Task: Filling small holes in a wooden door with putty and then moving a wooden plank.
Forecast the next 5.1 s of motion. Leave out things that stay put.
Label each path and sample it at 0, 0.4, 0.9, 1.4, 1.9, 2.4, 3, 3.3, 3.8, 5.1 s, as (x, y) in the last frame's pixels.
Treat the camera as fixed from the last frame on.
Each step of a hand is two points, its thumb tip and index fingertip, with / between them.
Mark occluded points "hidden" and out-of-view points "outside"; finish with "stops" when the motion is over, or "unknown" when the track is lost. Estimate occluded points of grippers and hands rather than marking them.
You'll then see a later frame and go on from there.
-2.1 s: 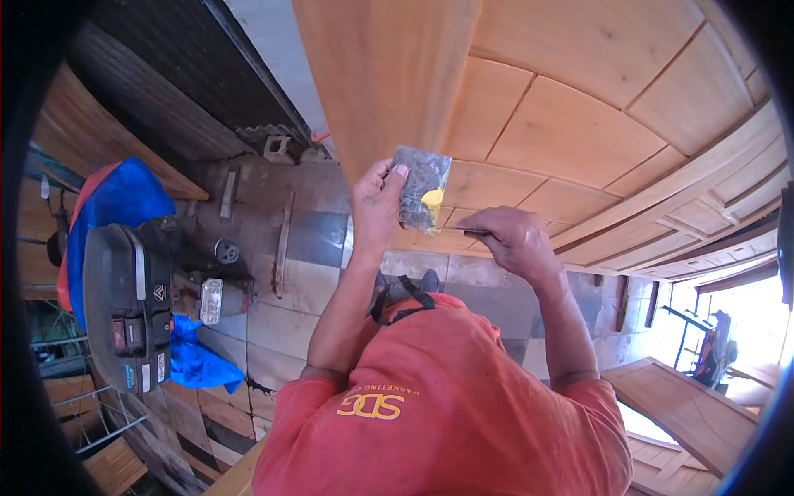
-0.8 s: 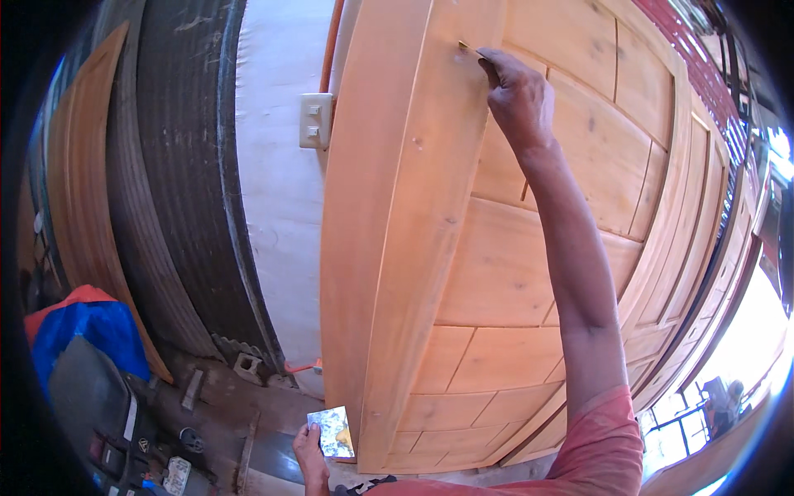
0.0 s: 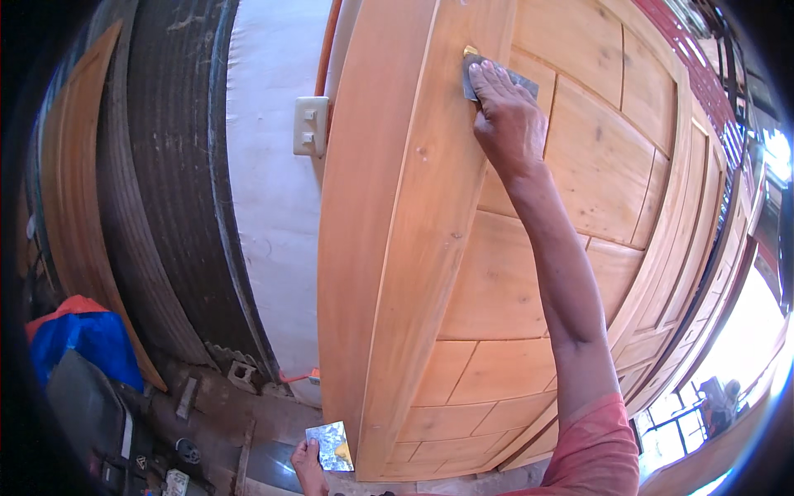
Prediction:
gray metal plate with yellow putty: (329, 446) (328, 449) (321, 441) (324, 397) (333, 399) (334, 399) (338, 403) (329, 398) (313, 430) (305, 437)
dark metal putty scraper: (494, 83) (497, 64) (490, 190) (407, 402) (389, 407) (392, 414) (382, 412) (389, 415) (506, 277) (498, 94)
left hand: (313, 438)/(320, 438) (311, 437)/(318, 436) (306, 436)/(309, 429) (304, 396)/(304, 382) (315, 394)/(317, 384) (317, 393)/(317, 379) (322, 395)/(319, 382) (315, 392)/(315, 378) (297, 424)/(299, 417) (289, 433)/(290, 427)
right hand: (483, 92)/(479, 66) (503, 77)/(489, 59) (493, 196)/(488, 169) (413, 407)/(399, 397) (408, 402)/(387, 399) (404, 413)/(386, 410) (393, 408)/(379, 403) (394, 412)/(381, 408) (519, 268)/(512, 253) (490, 102)/(476, 74)

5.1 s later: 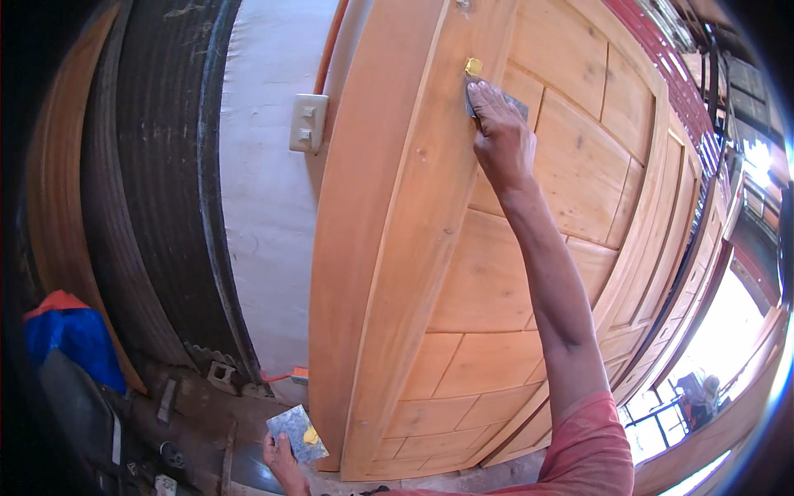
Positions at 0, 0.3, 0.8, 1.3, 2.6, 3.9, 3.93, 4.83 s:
gray metal plate with yellow putty: (296, 435) (298, 437) (301, 437) (304, 436) (302, 440) (351, 414) (351, 414) (341, 417)
dark metal putty scraper: (493, 103) (496, 74) (475, 126) (499, 78) (476, 74) (431, 398) (433, 398) (428, 392)
left hand: (280, 432)/(281, 426) (282, 433)/(283, 429) (286, 433)/(287, 428) (289, 432)/(291, 427) (288, 435)/(289, 430) (334, 413)/(335, 405) (334, 413)/(335, 405) (326, 416)/(324, 409)
right hand: (485, 110)/(474, 83) (503, 84)/(494, 66) (481, 136)/(473, 119) (505, 91)/(496, 69) (483, 84)/(474, 65) (441, 393)/(428, 385) (442, 392)/(429, 384) (439, 386)/(428, 376)

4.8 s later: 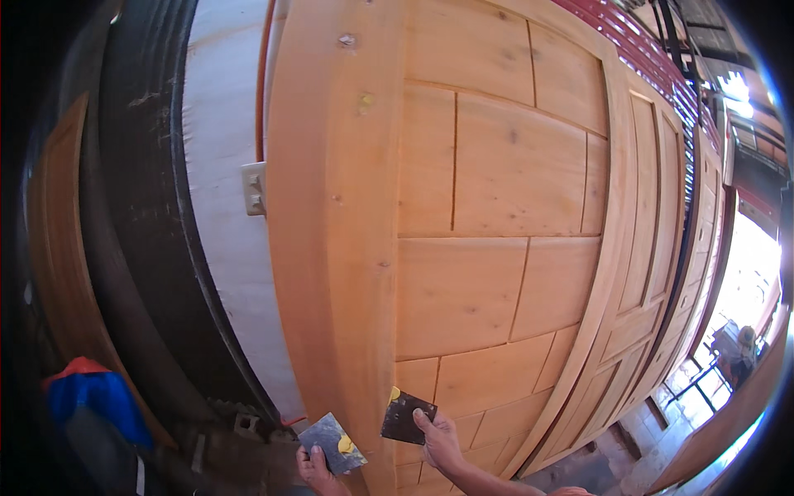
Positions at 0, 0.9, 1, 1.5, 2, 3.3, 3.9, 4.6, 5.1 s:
gray metal plate with yellow putty: (331, 445) (303, 457) (300, 458) (282, 462) (284, 466) (275, 436) (287, 441) (297, 439) (312, 447)
dark metal putty scraper: (408, 417) (421, 87) (386, 41) (364, 49) (374, 35) (313, 440) (338, 433) (326, 441) (346, 451)
left hand: (317, 446)/(315, 439) (289, 458)/(287, 453) (286, 458)/(284, 452) (268, 465)/(266, 460) (269, 468)/(267, 462) (261, 441)/(257, 431) (270, 436)/(272, 428) (281, 430)/(283, 422) (296, 437)/(300, 431)
right hand: (417, 410)/(407, 402) (419, 86)/(421, 75) (391, 45)/(387, 32) (365, 53)/(354, 42) (372, 41)/(363, 30) (324, 442)/(305, 428) (348, 430)/(331, 427) (342, 432)/(324, 436) (349, 446)/(342, 444)

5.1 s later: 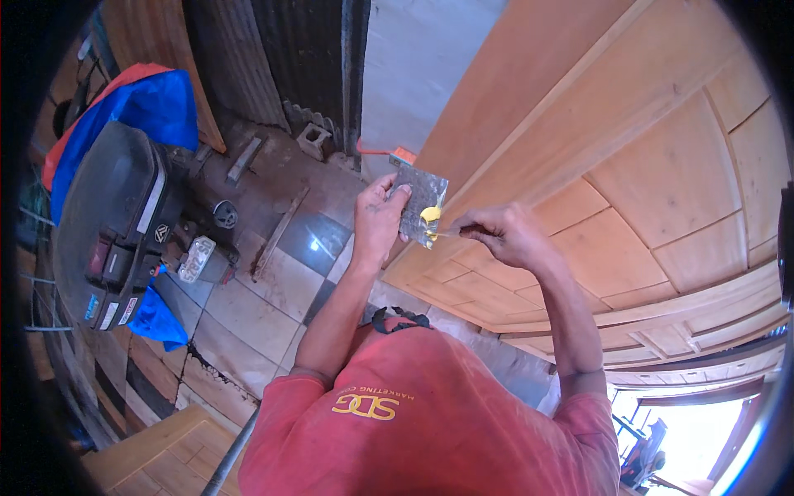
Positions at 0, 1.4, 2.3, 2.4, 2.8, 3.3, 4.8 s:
gray metal plate with yellow putty: (417, 205) (369, 222) (384, 222) (385, 224) (375, 229) (379, 229) (381, 223)
left hand: (407, 182)/(414, 176) (356, 212)/(360, 205) (371, 211)/(376, 205) (372, 213)/(377, 206) (362, 219)/(368, 212) (364, 216)/(370, 210) (367, 212)/(373, 206)

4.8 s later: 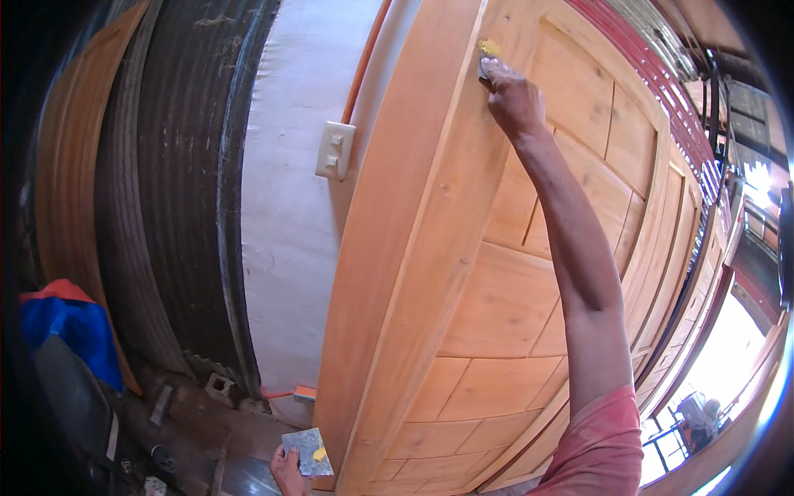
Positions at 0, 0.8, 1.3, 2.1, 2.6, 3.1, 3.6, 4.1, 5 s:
gray metal plate with yellow putty: (306, 453) (305, 457) (313, 452) (311, 454) (312, 457) (311, 455) (318, 443) (383, 417) (460, 458)
dark metal putty scraper: (491, 68) (486, 60) (488, 67) (481, 59) (491, 68) (515, 62) (512, 225) (421, 419) (475, 472)
left hand: (292, 447)/(294, 442) (292, 452)/(294, 447) (299, 447)/(301, 441) (298, 448)/(301, 443) (298, 450)/(300, 445) (296, 449)/(297, 442) (302, 440)/(300, 431) (369, 419)/(362, 411) (451, 449)/(452, 450)
right hand: (492, 74)/(487, 63) (486, 67)/(481, 57) (488, 73)/(485, 70) (475, 64)/(476, 60) (489, 72)/(483, 64) (511, 65)/(506, 51) (539, 212)/(523, 205) (425, 427)/(424, 405) (490, 444)/(468, 457)

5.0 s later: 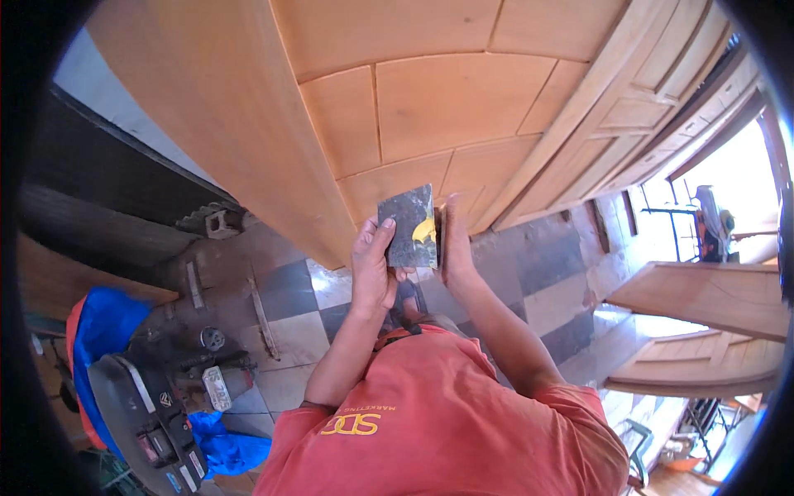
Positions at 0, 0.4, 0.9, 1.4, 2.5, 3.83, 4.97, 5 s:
gray metal plate with yellow putty: (408, 227) (423, 228) (480, 246) (562, 251) (597, 196) (645, 193) (657, 180) (657, 181)
dark metal putty scraper: (442, 242) (436, 296) (521, 274) (566, 293) (600, 278) (737, 269) (671, 220) (671, 220)
left hand: (389, 215)/(396, 214) (405, 215)/(409, 215) (466, 241)/(464, 238) (555, 243)/(550, 241) (594, 186)/(591, 186) (643, 183)/(640, 185) (656, 173)/(653, 176) (656, 174)/(653, 177)
right hand: (458, 195)/(429, 217) (449, 258)/(432, 267) (536, 275)/(529, 265) (574, 294)/(570, 287) (611, 280)/(609, 276) (742, 271)/(739, 274) (674, 217)/(672, 215) (674, 217)/(671, 215)

